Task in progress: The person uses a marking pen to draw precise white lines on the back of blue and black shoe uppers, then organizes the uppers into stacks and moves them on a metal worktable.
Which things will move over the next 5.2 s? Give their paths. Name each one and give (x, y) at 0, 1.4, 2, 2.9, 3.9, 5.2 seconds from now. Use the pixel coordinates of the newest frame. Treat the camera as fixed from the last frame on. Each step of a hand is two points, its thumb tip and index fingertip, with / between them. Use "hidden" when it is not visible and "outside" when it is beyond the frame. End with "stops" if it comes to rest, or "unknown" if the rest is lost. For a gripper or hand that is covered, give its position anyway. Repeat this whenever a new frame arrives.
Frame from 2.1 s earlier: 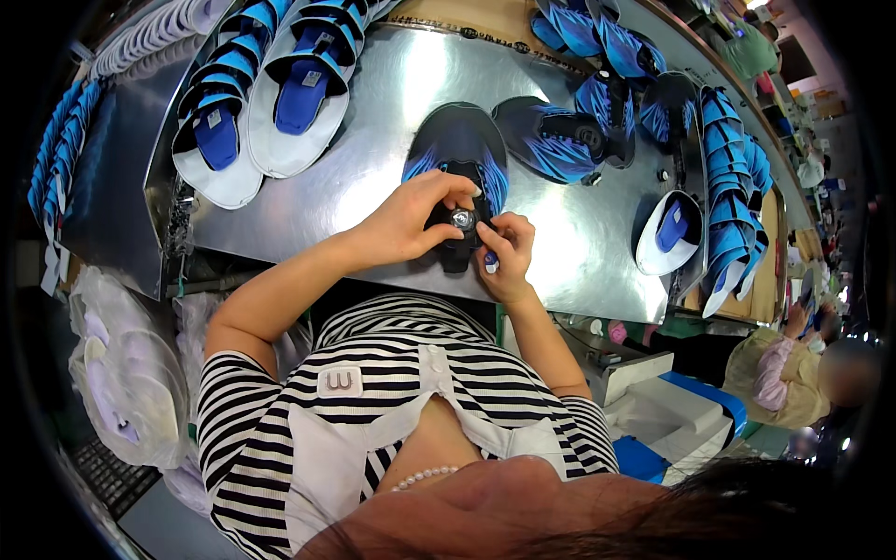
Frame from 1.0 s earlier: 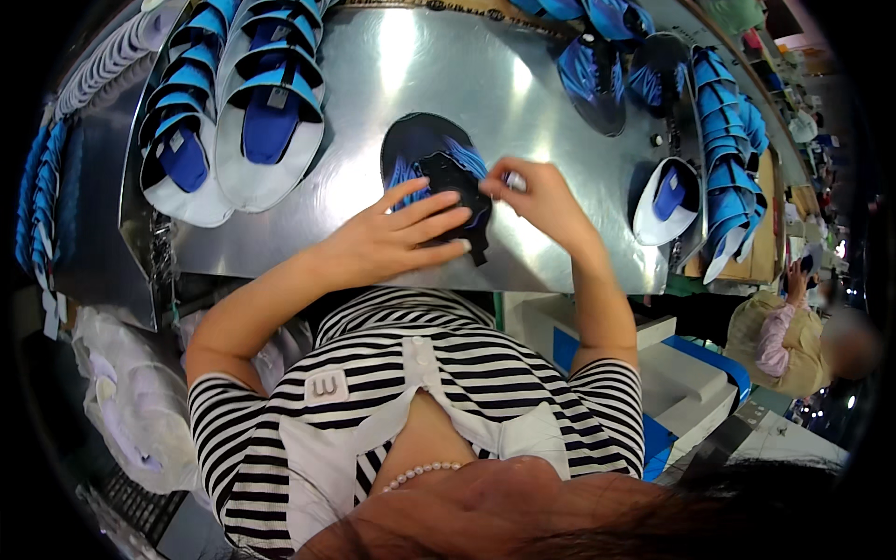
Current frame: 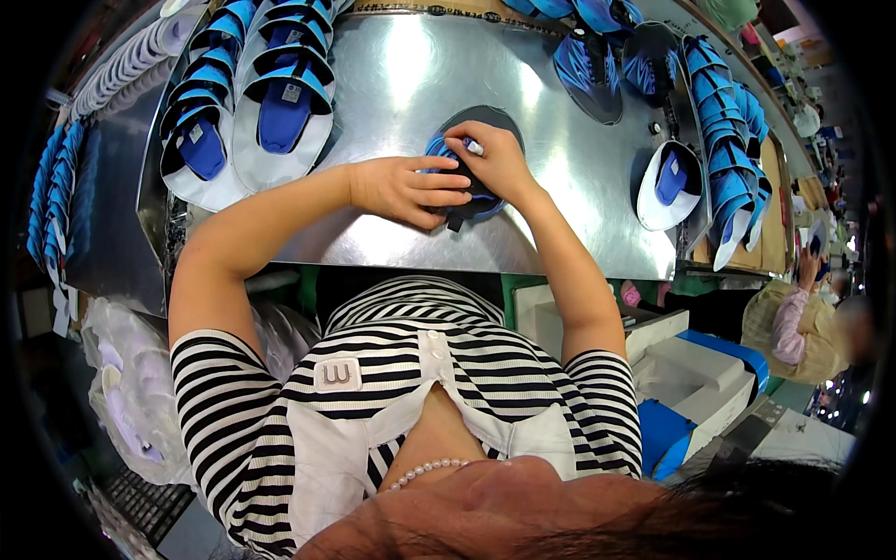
small blue and white pen tool: (473, 146) (509, 192) (509, 194) (520, 220) (460, 220) (490, 230)
blue and black shoe upper: (476, 161) (463, 175) (463, 175) (469, 202) (458, 197) (457, 185)
left hand: (427, 209)/(433, 214) (489, 205)/(492, 214) (484, 201)/(486, 207) (468, 140)/(480, 144) (455, 131)/(464, 133) (462, 205)/(463, 192)
right hand: (450, 142)/(450, 135) (527, 167)/(501, 159) (530, 170)/(500, 163) (492, 210)/(486, 212) (438, 209)/(436, 193) (479, 221)/(482, 206)

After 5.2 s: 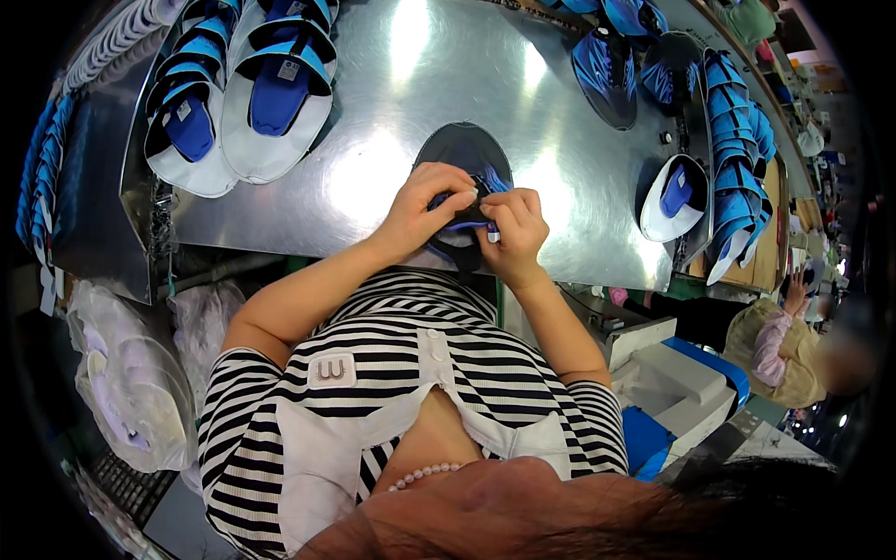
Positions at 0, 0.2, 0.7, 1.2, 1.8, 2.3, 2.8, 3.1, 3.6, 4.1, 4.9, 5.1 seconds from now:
small blue and white pen tool: (493, 232) (489, 234) (485, 221) (480, 265) (608, 49) (633, 71) (650, 88) (656, 73) hidden hidden (695, 274) (607, 192)
blue and black shoe upper: (461, 182) (460, 182) (463, 177) (461, 168) (421, 21) outside stops
blue and black shoe upper: (634, 14) (634, 14) (634, 14) (634, 14) (634, 14) (634, 14) (590, 75) (544, 90) (419, 154) (429, 124) (411, 150) (409, 149)
blue and black shoe upper: outside outside outside outside outside outside (532, 74) (540, 75) stops
blue and black shoe upper: hidden hidden hidden hidden (672, 6) (637, 14) (626, 85) (631, 75) stops
blue and black shoe upper: outside outside outside outside outside outside outside outside outside (683, 19) (643, 187) (643, 187)
blue and black shoe upper: (671, 70) (671, 70) (671, 70) (671, 70) (671, 70) (671, 70) (673, 86) (684, 109) stops
left hand: (465, 205)/(467, 190) (464, 239)/(464, 192) (461, 223)/(461, 188) (446, 240)/(455, 228) outside outside (561, 47)/(562, 23) (486, 38)/(493, 14) (389, 124)/(401, 105) (402, 119)/(416, 103) (419, 220)/(440, 176) (442, 217)/(458, 197)
right hand: (481, 221)/(486, 208) (482, 222)/(478, 193) (473, 216)/(476, 184) (469, 245)/(470, 231) (592, 37)/(591, 32) (635, 16)/(650, 22) (630, 87)/(644, 83) (645, 66)/(656, 61) outside (709, 70)/(689, 80) (681, 247)/(696, 245) (590, 183)/(601, 162)

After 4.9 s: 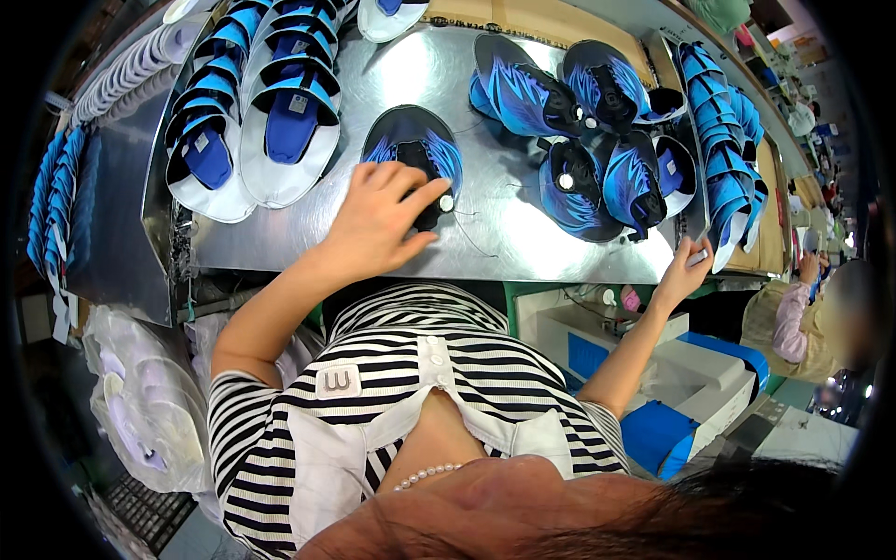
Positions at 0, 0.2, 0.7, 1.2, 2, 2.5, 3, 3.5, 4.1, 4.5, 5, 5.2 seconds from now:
small blue and white pen tool: (696, 258) (595, 186) (503, 201) (507, 209) (485, 215) (485, 215) (507, 208) (525, 227) (449, 231) (542, 213) (473, 252) (466, 252)
blue and black shoe upper: (412, 161) (410, 163) (440, 242) (439, 228) (433, 219) (434, 219) (438, 228) (445, 206) (440, 201) (440, 191) (444, 199) (444, 199)
left hand: (425, 229)/(440, 186) (446, 226)/(458, 206) (446, 182)/(464, 174) (452, 203)/(467, 206) (470, 237)/(473, 242) (465, 229)/(469, 236) (456, 199)/(470, 198) (433, 140)/(445, 136) (448, 126)/(453, 130) (404, 119)/(414, 114) (431, 174)/(445, 179) (437, 183)/(450, 188)
right hand: (678, 233)/(692, 230) (578, 180)/(586, 159) (485, 210)/(475, 185) (509, 195)/(487, 190) (496, 192)/(476, 181) (498, 192)/(477, 182) (492, 205)/(484, 192) (493, 214)/(490, 188) (427, 213)/(422, 208) (508, 215)/(505, 179) (468, 249)/(451, 236) (456, 242)/(454, 230)

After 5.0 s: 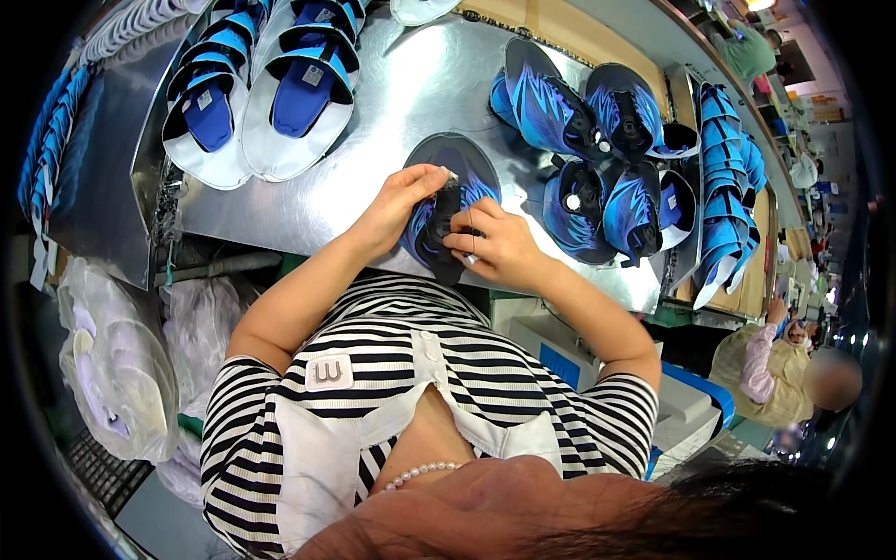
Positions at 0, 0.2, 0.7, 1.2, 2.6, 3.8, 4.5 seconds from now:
small blue and white pen tool: (470, 260) (463, 259) (482, 258) (482, 246) (592, 175) (519, 139) (516, 212)
blue and black shoe upper: (451, 203) (451, 203) (453, 201) (453, 198) (522, 168) (438, 16) (438, 16)
blue and black shoe upper: (546, 102) (546, 102) (546, 102) (546, 102) (546, 102) (421, 163) (443, 220)
left hand: (440, 174)/(453, 181) (445, 185)/(456, 190) (448, 193)/(458, 195) (459, 228)/(454, 211) (464, 169)/(514, 138) (446, 221)/(481, 199) (469, 175)/(481, 172)
right hand: (465, 256)/(451, 241) (454, 247)/(455, 236) (473, 254)/(470, 226) (467, 237)/(473, 217) (545, 160)/(539, 150) (480, 145)/(477, 132) (499, 213)/(491, 182)

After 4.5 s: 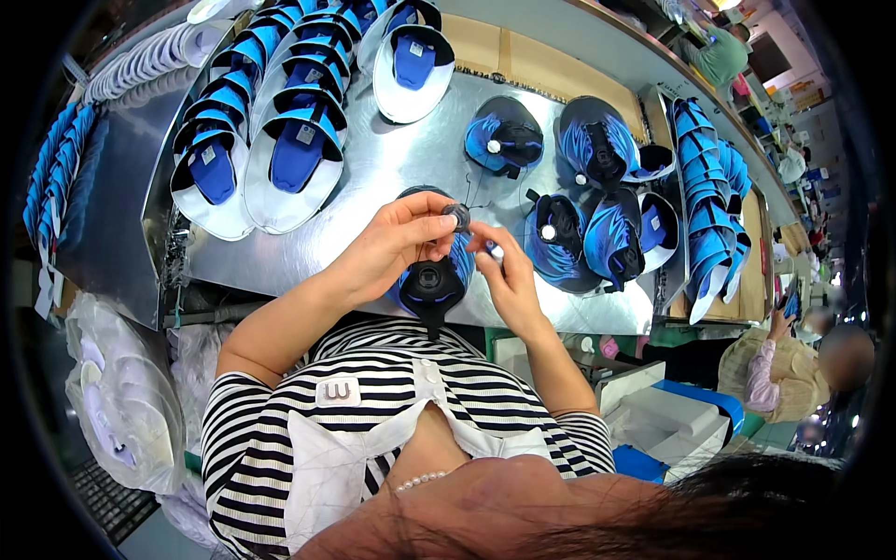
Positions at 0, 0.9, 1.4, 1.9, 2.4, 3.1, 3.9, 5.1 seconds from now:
small blue and white pen tool: (496, 251) (481, 250) (484, 253) (482, 258) (475, 268) (440, 247) (452, 300) (455, 285)
blue and black shoe upper: (431, 263) (426, 250) (426, 251) (427, 249) (430, 253) (423, 253) (433, 250) (436, 239)
left hand: (445, 220)/(457, 217) (452, 255)/(457, 259) (448, 254)/(454, 255) (442, 242)/(451, 245) (433, 211)/(441, 214) (433, 185)/(437, 180) (415, 230)/(429, 228) (437, 283)/(435, 252)
right hand: (480, 253)/(471, 226) (498, 228)/(476, 216) (500, 231)/(475, 220) (496, 235)/(472, 226) (456, 260)/(447, 256) (414, 244)/(405, 228) (453, 299)/(440, 268) (451, 277)/(442, 252)

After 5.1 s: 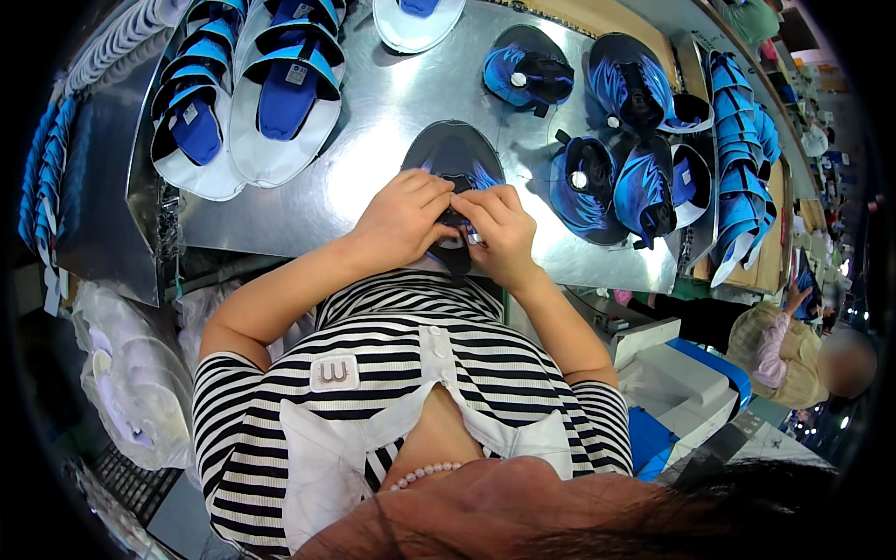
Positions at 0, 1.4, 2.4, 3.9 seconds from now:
small blue and white pen tool: (473, 235) (552, 100) (546, 164) (504, 193)
blue and black shoe upper: (452, 185) (428, 63) (396, 16) (396, 16)
blue and black shoe upper: (587, 189) (587, 189) (532, 143) (542, 147)
blue and black shoe upper: (528, 69) (528, 69) (413, 150) (411, 209)
left hand: (453, 233)/(450, 198) (412, 7)/outside (431, 200)/(443, 185) (468, 190)/(489, 209)
right hand: (468, 225)/(459, 199) (537, 104)/(551, 85) (533, 161)/(538, 126) (528, 168)/(492, 154)

